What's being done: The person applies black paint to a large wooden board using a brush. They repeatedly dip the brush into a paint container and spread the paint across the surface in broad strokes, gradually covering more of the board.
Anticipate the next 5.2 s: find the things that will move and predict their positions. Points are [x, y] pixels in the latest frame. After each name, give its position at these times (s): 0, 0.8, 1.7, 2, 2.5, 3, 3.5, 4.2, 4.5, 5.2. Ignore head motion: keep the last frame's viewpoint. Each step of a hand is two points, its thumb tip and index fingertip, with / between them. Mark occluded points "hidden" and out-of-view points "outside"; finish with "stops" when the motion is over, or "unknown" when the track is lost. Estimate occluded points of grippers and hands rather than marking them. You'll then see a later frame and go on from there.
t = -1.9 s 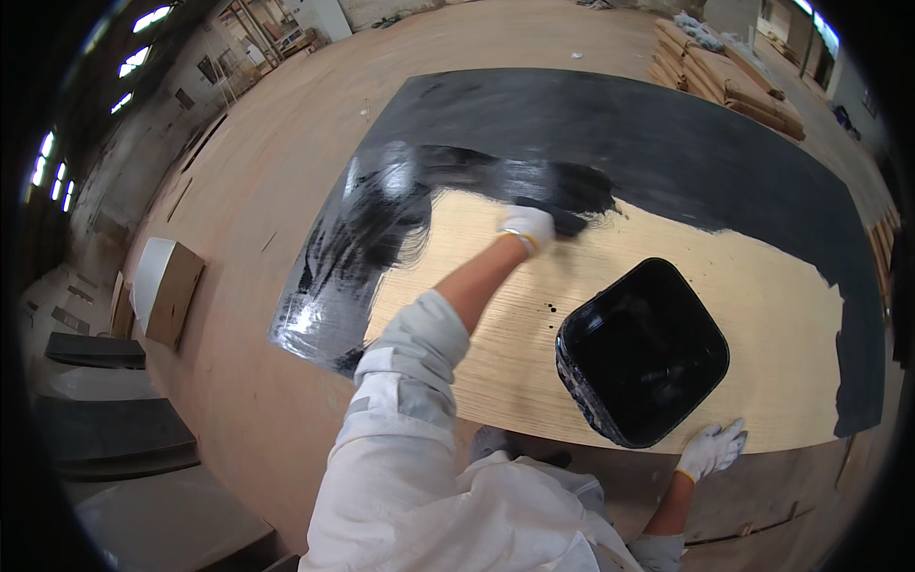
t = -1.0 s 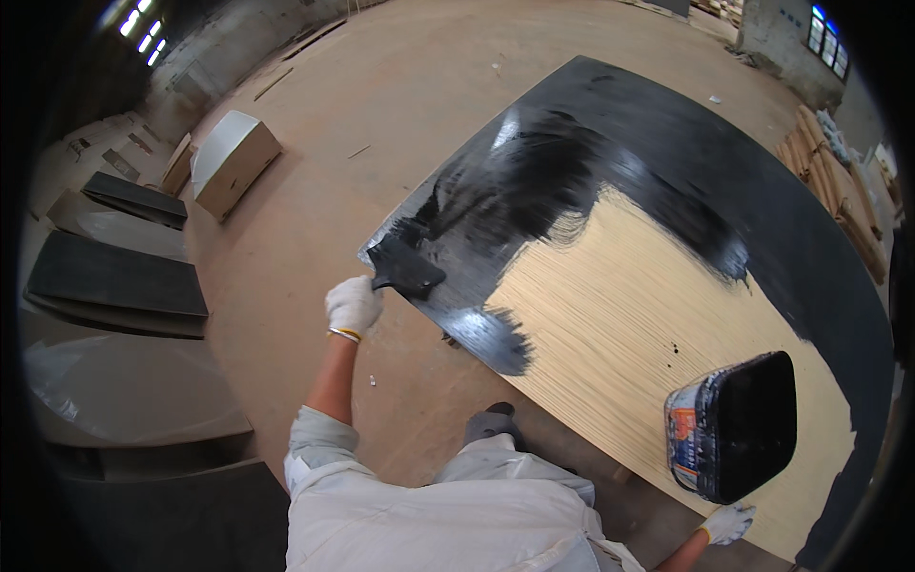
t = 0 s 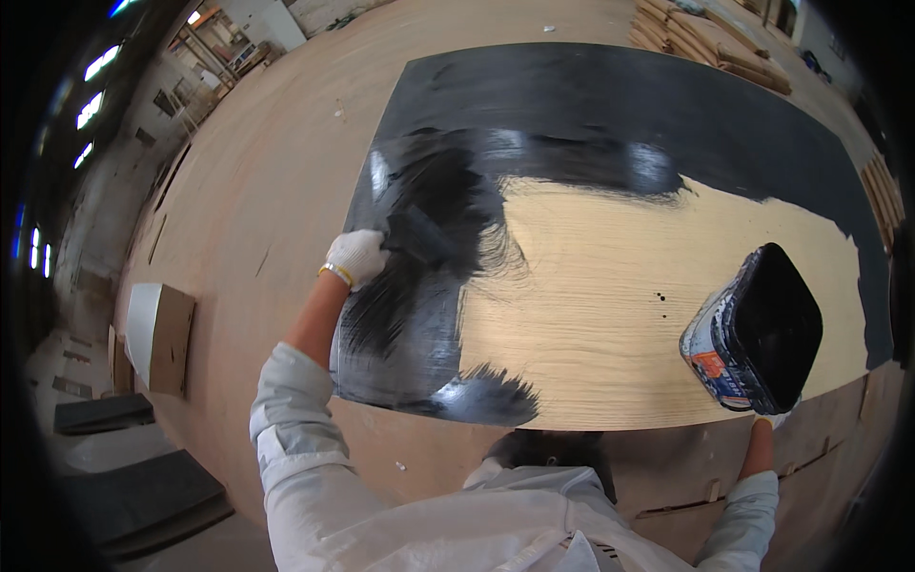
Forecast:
wide black paint brush: [417, 237] [511, 193] [525, 210] [566, 214] [545, 211] [584, 223] [599, 225] [608, 221] [557, 212] [425, 263]
left hand: [389, 253]/[380, 249] [476, 197]/[469, 188] [491, 208]/[483, 199] [533, 202]/[523, 194] [513, 207]/[504, 195] [550, 209]/[537, 199] [563, 209]/[551, 197] [570, 214]/[559, 202] [529, 211]/[515, 200] [388, 261]/[387, 255]

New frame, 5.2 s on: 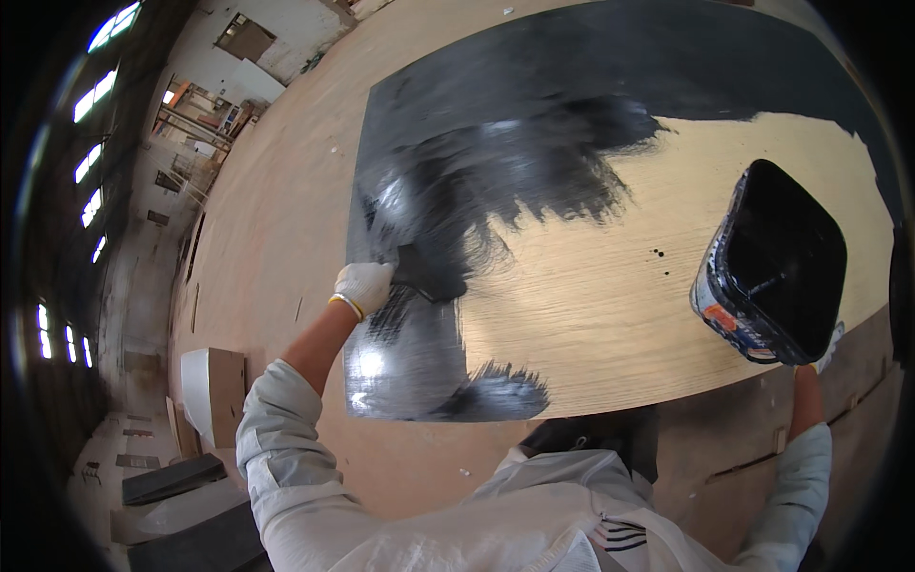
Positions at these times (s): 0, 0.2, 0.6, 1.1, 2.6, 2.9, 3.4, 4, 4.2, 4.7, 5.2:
wide black paint brush: [426, 272] [481, 267] [378, 299] [459, 166] [493, 259] [501, 251] [499, 246] [519, 213] [536, 243] [518, 213] [436, 325]
left hand: [389, 279]/[389, 273] [444, 284]/[434, 275] [362, 313]/[351, 319] [444, 178]/[431, 180] [463, 262]/[442, 253] [475, 257]/[450, 248] [477, 254]/[453, 247] [499, 227]/[473, 221] [507, 244]/[480, 237] [502, 231]/[477, 231] [402, 367]/[386, 373]

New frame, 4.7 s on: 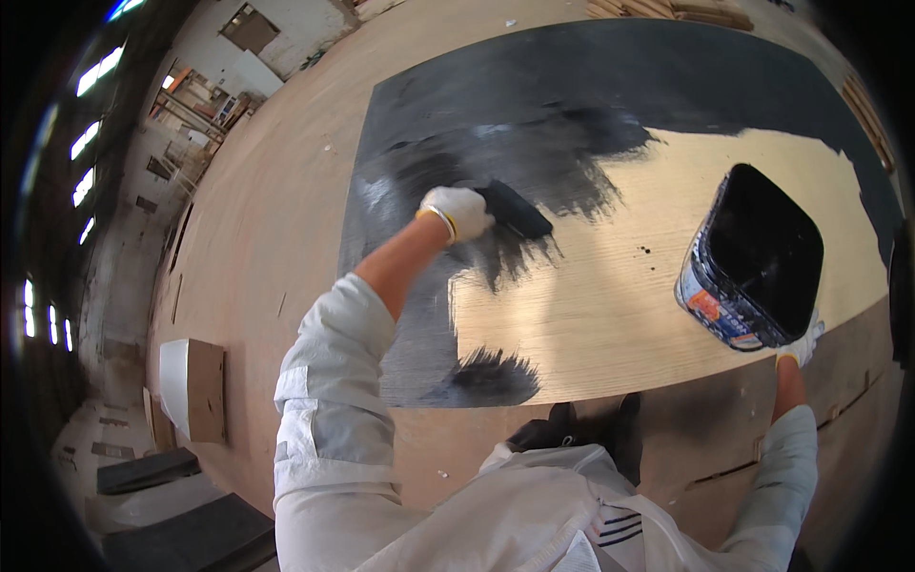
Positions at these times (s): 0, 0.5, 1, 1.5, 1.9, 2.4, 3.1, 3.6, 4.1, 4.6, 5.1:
wide black paint brush: [510, 210] [424, 318] [396, 261] [483, 201] [491, 344] [635, 367] [820, 231] [778, 235] [833, 212] [854, 209] [878, 194]
square paint bucket with orange and blue label: [751, 259] [751, 259] [751, 259] [751, 259] [751, 259] [751, 259] [751, 266] [775, 238] [844, 211] [872, 210] [880, 209]
left hand: [494, 226]/[470, 226] [388, 358]/[371, 364] [378, 276]/[364, 278] [460, 211]/[443, 214] [488, 368]/[469, 376] [649, 372]/[659, 368] [720, 324]/[707, 308] [756, 274]/[750, 275] [836, 220]/[825, 223] [866, 203]/[855, 210] [881, 201]/[872, 193]
right hand: [795, 314]/[817, 306] [798, 320]/[827, 313] [796, 319]/[822, 312] [800, 320]/[821, 313] [793, 303]/[810, 295] [673, 400]/[673, 360] [857, 300]/[859, 259] [809, 235]/[801, 232] [845, 202]/[839, 194] [869, 201]/[865, 195] unknown

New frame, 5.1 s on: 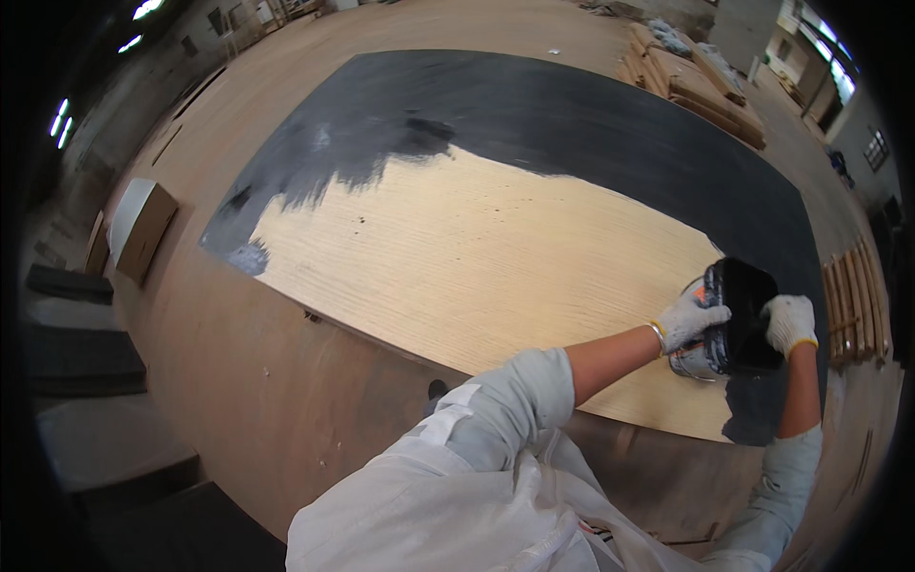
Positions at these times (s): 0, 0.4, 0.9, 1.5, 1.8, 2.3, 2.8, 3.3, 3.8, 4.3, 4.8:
wide black paint brush: [755, 317] [793, 294] [594, 238] [285, 224] [335, 249] [447, 197] [485, 199] [539, 241] [411, 199] [433, 169] [382, 180]
left hand: [730, 310]/[727, 301] [614, 324]/[609, 316] [317, 365]/[318, 359] [302, 374]/[303, 371] [307, 353]/[307, 349] [337, 283]/[333, 282] [325, 285]/[324, 282] [322, 285]/[321, 281] [331, 284]/[329, 278] [305, 349]/[305, 347] [291, 408]/[292, 413]
right hand: [778, 328]/[768, 320] [832, 337]/[835, 305] [592, 264]/[609, 250] [291, 240]/[300, 236] [336, 276]/[344, 263] [453, 213]/[462, 211] [493, 222]/[498, 215] [541, 271]/[551, 261] [424, 228]/[428, 217] [438, 192]/[443, 182] [401, 201]/[401, 191]

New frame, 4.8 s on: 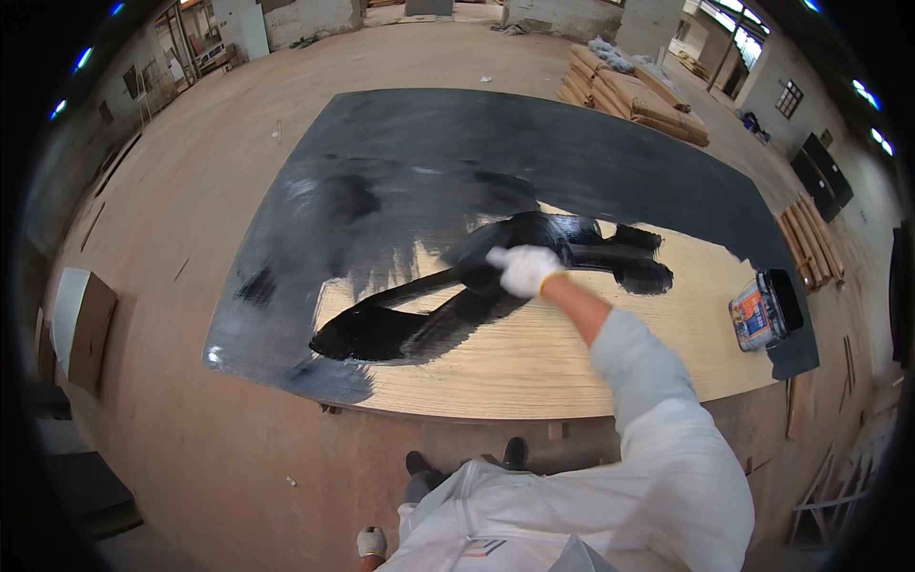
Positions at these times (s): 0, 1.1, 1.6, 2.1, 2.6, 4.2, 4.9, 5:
wide black paint brush: [479, 252] [575, 225] [555, 218] [631, 236] [659, 242] [512, 276] [501, 241] [543, 216]
left hand: [380, 529]/[380, 532] [392, 516]/[396, 520] [403, 515]/[404, 520] [410, 507]/[410, 512] [414, 516]/[412, 521] [390, 519]/[395, 523] [373, 550]/[378, 551] [378, 550]/[384, 551]
right hand: [519, 275]/[502, 262] [577, 241]/[572, 239] [568, 232]/[566, 233] [655, 253]/[650, 246] [672, 260]/[666, 256] [572, 291]/[546, 273] [557, 238]/[522, 231] [580, 226]/[552, 213]

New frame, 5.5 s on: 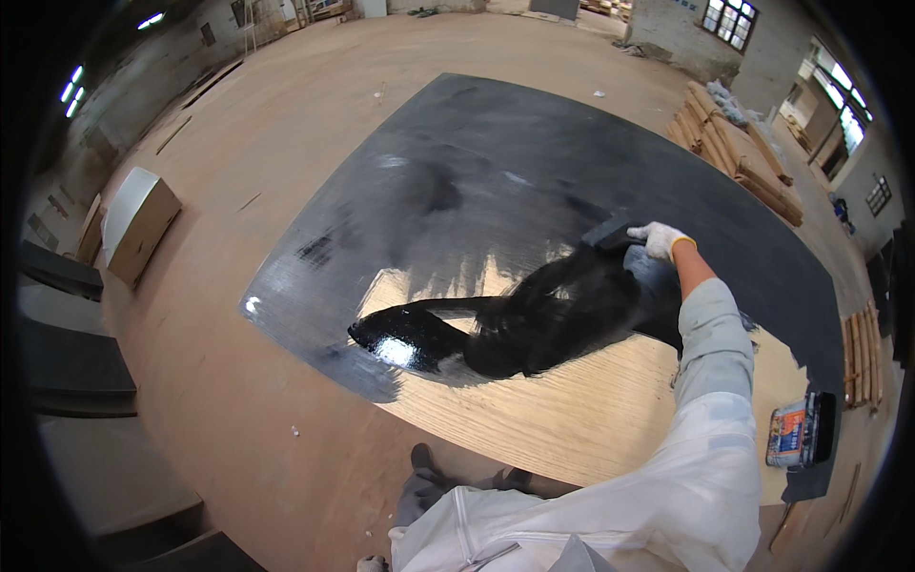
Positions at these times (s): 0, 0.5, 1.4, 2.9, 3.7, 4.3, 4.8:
wide black paint brush: [612, 232] [565, 263] [484, 295] [466, 290] [401, 279] [482, 272] [399, 342]
left hand: [382, 545]/[385, 550] [380, 540]/[383, 543] [349, 510]/[353, 511] [347, 476]/[352, 477] [353, 497]/[357, 500] [354, 486]/[359, 489] [360, 485]/[365, 489]
right hand: [657, 252]/[629, 232] [618, 285]/[586, 266] [547, 311]/[516, 288] [493, 321]/[481, 293] [439, 299]/[430, 278] [503, 297]/[499, 271] [443, 361]/[422, 334]

